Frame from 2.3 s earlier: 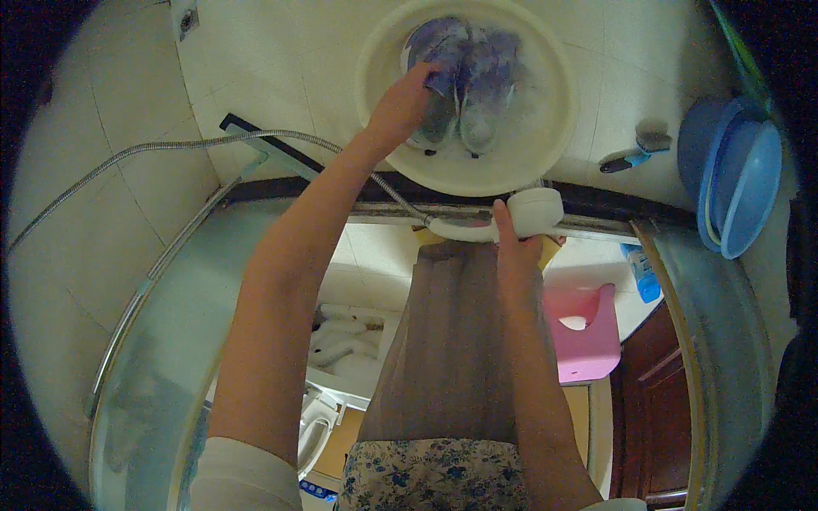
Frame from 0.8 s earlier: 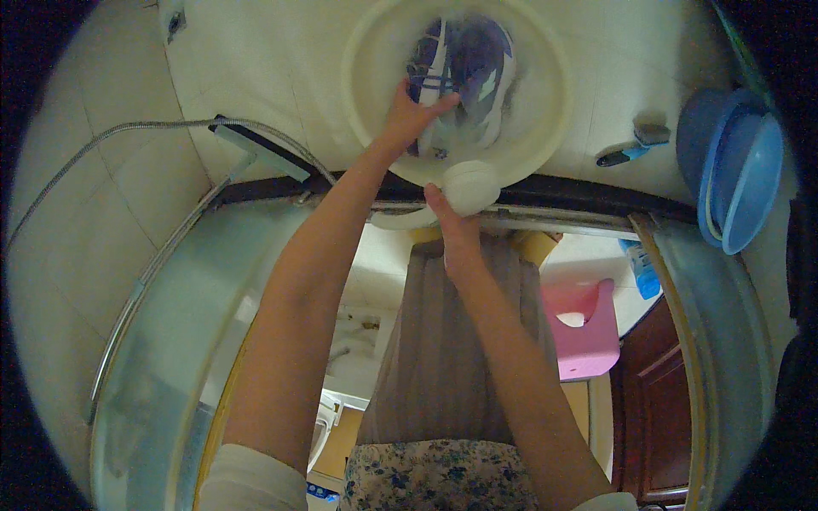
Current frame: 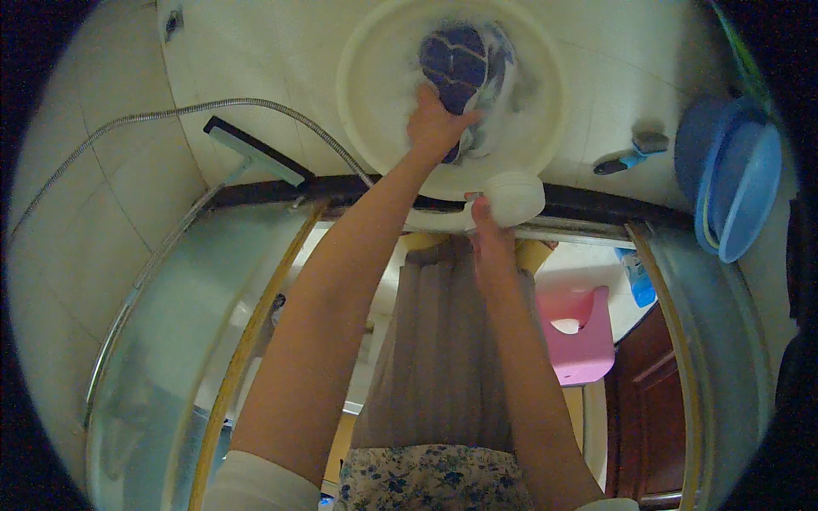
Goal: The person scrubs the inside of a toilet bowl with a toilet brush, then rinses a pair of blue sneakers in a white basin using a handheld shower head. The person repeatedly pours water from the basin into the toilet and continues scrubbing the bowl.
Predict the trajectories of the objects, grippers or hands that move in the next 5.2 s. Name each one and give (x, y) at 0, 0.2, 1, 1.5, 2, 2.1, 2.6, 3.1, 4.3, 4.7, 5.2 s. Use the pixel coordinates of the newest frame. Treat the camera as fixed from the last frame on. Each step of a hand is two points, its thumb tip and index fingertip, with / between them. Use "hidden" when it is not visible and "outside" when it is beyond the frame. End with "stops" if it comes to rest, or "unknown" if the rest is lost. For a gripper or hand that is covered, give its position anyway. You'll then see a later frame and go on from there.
purple-blue and white sneaker: (454, 84) (459, 84) (483, 85) (470, 81) (471, 84) (476, 86) (482, 78) (455, 91) (418, 113) (422, 102) (433, 114)
purple-blue and white sneaker: (498, 82) (498, 82) (498, 82) (498, 82) (498, 82) (498, 82) (498, 82) (498, 82) (464, 110) (471, 108) (487, 129)
white handheld shower head: (504, 203) (513, 207) (532, 209) (520, 216) (526, 205) (530, 204) (540, 199) (578, 181) (576, 170) stops
left hand: (479, 119)/(432, 91) (484, 123)/(436, 95) (507, 115)/(457, 95) (511, 116)/(456, 99) (510, 107)/(455, 96) (515, 111)/(459, 100) (533, 108)/(456, 104) (492, 120)/(451, 100) (441, 101)/(410, 101) (440, 92)/(406, 79) (438, 96)/(447, 97)
right hand: (475, 200)/(484, 191) (484, 202)/(496, 192) (509, 205)/(511, 198) (498, 218)/(503, 211) (496, 201)/(507, 198) (502, 203)/(508, 199) (526, 194)/(512, 199) (593, 172)/(575, 170) (478, 107)/(458, 122) (477, 128)/(498, 100) (490, 141)/(509, 110)

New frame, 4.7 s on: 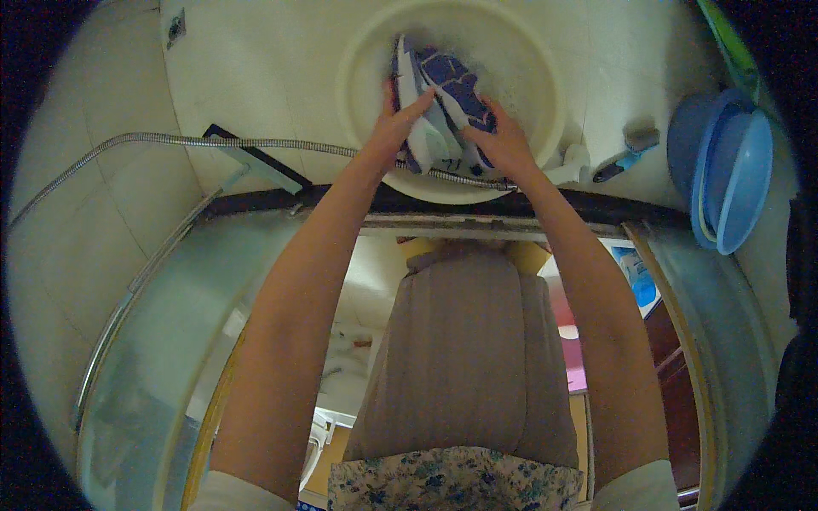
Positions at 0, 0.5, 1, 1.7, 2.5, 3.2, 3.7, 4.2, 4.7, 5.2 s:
purple-blue and white sneaker: (413, 105) (423, 115) (416, 101) (520, 27) (577, 62) stops
purple-blue and white sneaker: (460, 107) (474, 121) (475, 113) (630, 88) (605, 92) stops
large white plastic basin: (451, 98) (451, 98) (451, 98) (451, 98) (457, 96) (451, 99) (460, 113) (364, 279) (344, 369) (361, 383)
left hand: (430, 94)/(398, 84) (426, 96)/(438, 99) (438, 102)/(398, 72) (535, 18)/(539, 33) (397, 109)/(393, 95) (361, 123)/(345, 96) (348, 158)/(325, 131) (337, 313)/(314, 295) (368, 390)/(354, 384) (393, 398)/(384, 390)
right hand: (468, 130)/(489, 103) (478, 137)/(497, 108) (486, 122)/(509, 97) (660, 123)/(626, 103) (527, 169)/(544, 149) (527, 168)/(548, 144) (568, 203)/(590, 170) (519, 330)/(528, 276) (417, 383)/(392, 360) (376, 392)/(359, 376)

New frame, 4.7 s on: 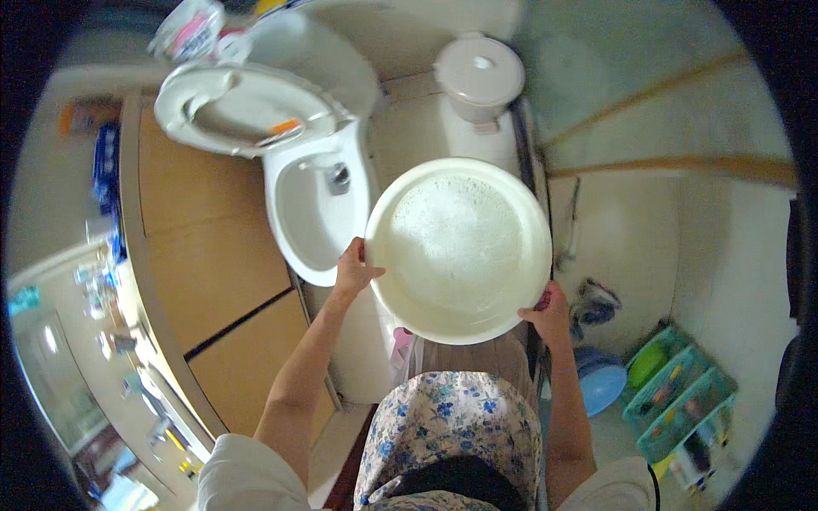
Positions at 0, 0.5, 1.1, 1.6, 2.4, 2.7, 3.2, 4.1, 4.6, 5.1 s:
large white plastic basin: (458, 250) (383, 258) (369, 259) (362, 270) (342, 289) (341, 290) (336, 287) (334, 255) (328, 297) (319, 293)
white toilet brush with dark bristles: hidden hidden hidden hidden (336, 211) (336, 211) (338, 222) (339, 144) (342, 174) (326, 173)
left hand: (382, 270)/(370, 251) (327, 292)/(317, 277) (322, 293)/(316, 283) (312, 300)/(312, 286) (281, 320)/(282, 302) (288, 330)/(292, 316) (286, 325)/(300, 314) (283, 312)/(295, 305) (272, 341)/(281, 332) (265, 344)/(271, 333)
right hand: (520, 312)/(534, 291) (445, 285)/(453, 265) (409, 277)/(418, 258) (394, 265)/(406, 255) (338, 174)/(350, 170) (327, 192)/(327, 192) (344, 208)/(346, 210) (353, 145)/(359, 137) (370, 185)/(374, 180) (358, 185)/(354, 174)

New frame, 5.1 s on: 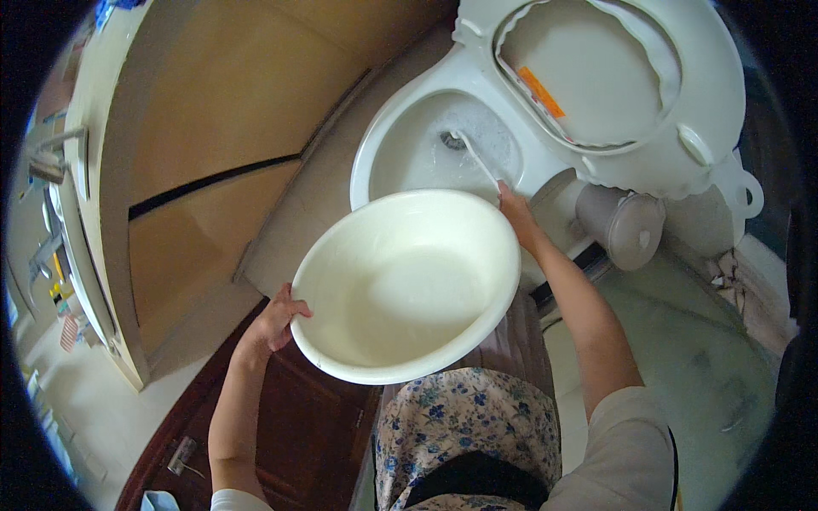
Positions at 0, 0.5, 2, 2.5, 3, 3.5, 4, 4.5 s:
large white plastic basin: (405, 286) (419, 276) (433, 282) (431, 289) (422, 302) (371, 302) (360, 302) (353, 302)
white toilet brush with dark bristles: (478, 160) (491, 180) (528, 178) (522, 191) (510, 181) (482, 252) (474, 244) (484, 228)
left hand: (310, 311)/(306, 287) (324, 313)/(313, 285) (344, 318)/(338, 289) (338, 322)/(327, 290) (325, 335)/(315, 298) (284, 345)/(269, 305) (276, 349)/(264, 310) (270, 353)/(257, 316)
right hand: (497, 203)/(497, 185) (489, 254)/(491, 228) (524, 226)/(533, 209) (510, 215)/(511, 209) (505, 212)/(503, 201) (503, 289)/(497, 270) (497, 277)/(496, 256) (524, 267)/(511, 241)

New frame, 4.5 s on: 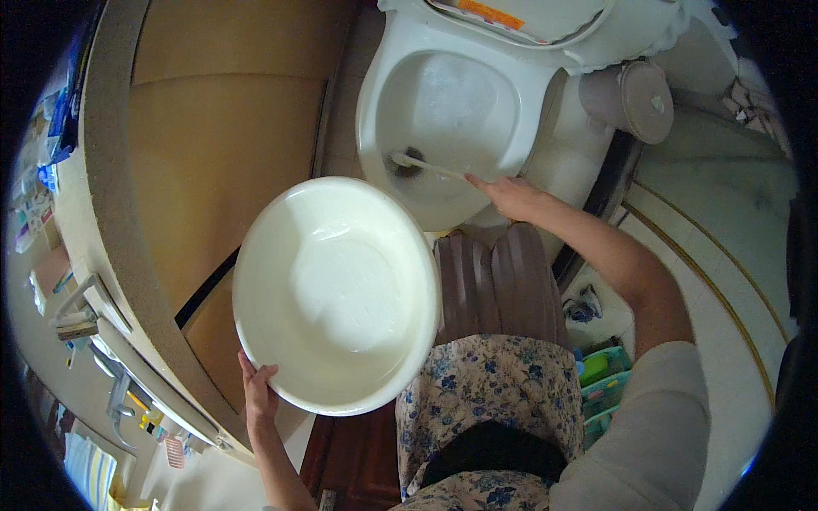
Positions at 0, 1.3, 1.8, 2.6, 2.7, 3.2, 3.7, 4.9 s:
large white plastic basin: (336, 296) (355, 293) (358, 289) (363, 282) (362, 283) (361, 279) (361, 277) (354, 291)
white toilet brush with dark bristles: (440, 170) (475, 123) (482, 111) (468, 113) (474, 125) (484, 113) (444, 116) (543, 98)
left hand: (274, 370)/(256, 341) (296, 370)/(276, 344) (295, 367)/(273, 340) (300, 363)/(278, 336) (298, 364)/(276, 338) (294, 364)/(271, 338) (297, 361)/(274, 335) (298, 376)/(269, 350)
right hand: (505, 194)/(477, 172) (472, 152)/(476, 156) (503, 139)/(505, 134) (469, 135)/(474, 140) (494, 157)/(499, 156) (494, 145)/(496, 136) (488, 143)/(492, 138) (565, 117)/(569, 116)

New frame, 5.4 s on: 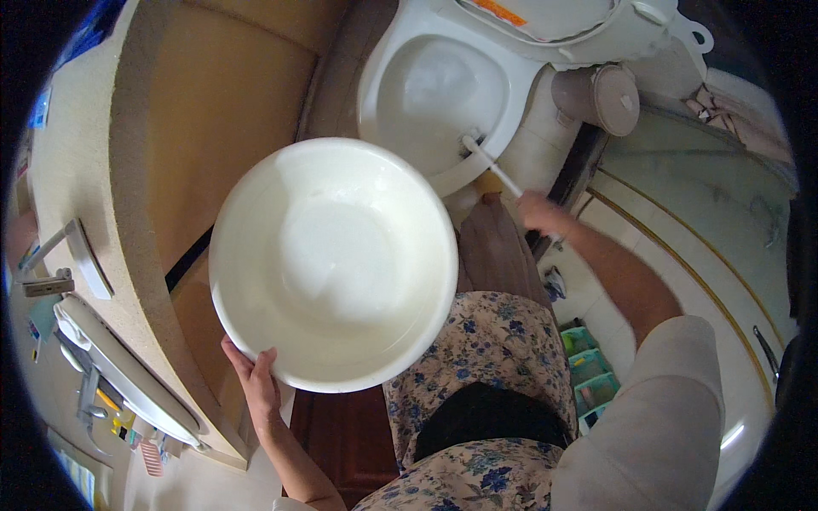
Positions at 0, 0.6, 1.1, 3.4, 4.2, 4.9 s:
large white plastic basin: (334, 264) (305, 268) (295, 292) (300, 280) (262, 283) (280, 289)
white toilet brush with dark bristles: (501, 175) (500, 115) (391, 179) (447, 178) (398, 127) (356, 162)
left hand: (270, 354)/(239, 327) (247, 357)/(219, 331) (251, 383)/(224, 360) (266, 366)/(236, 350) (237, 369)/(209, 358) (255, 375)/(228, 363)
right hand: (530, 223)/(530, 221) (526, 137)/(525, 133) (403, 198)/(415, 210) (469, 202)/(472, 204) (410, 155)/(409, 154) (376, 189)/(377, 185)

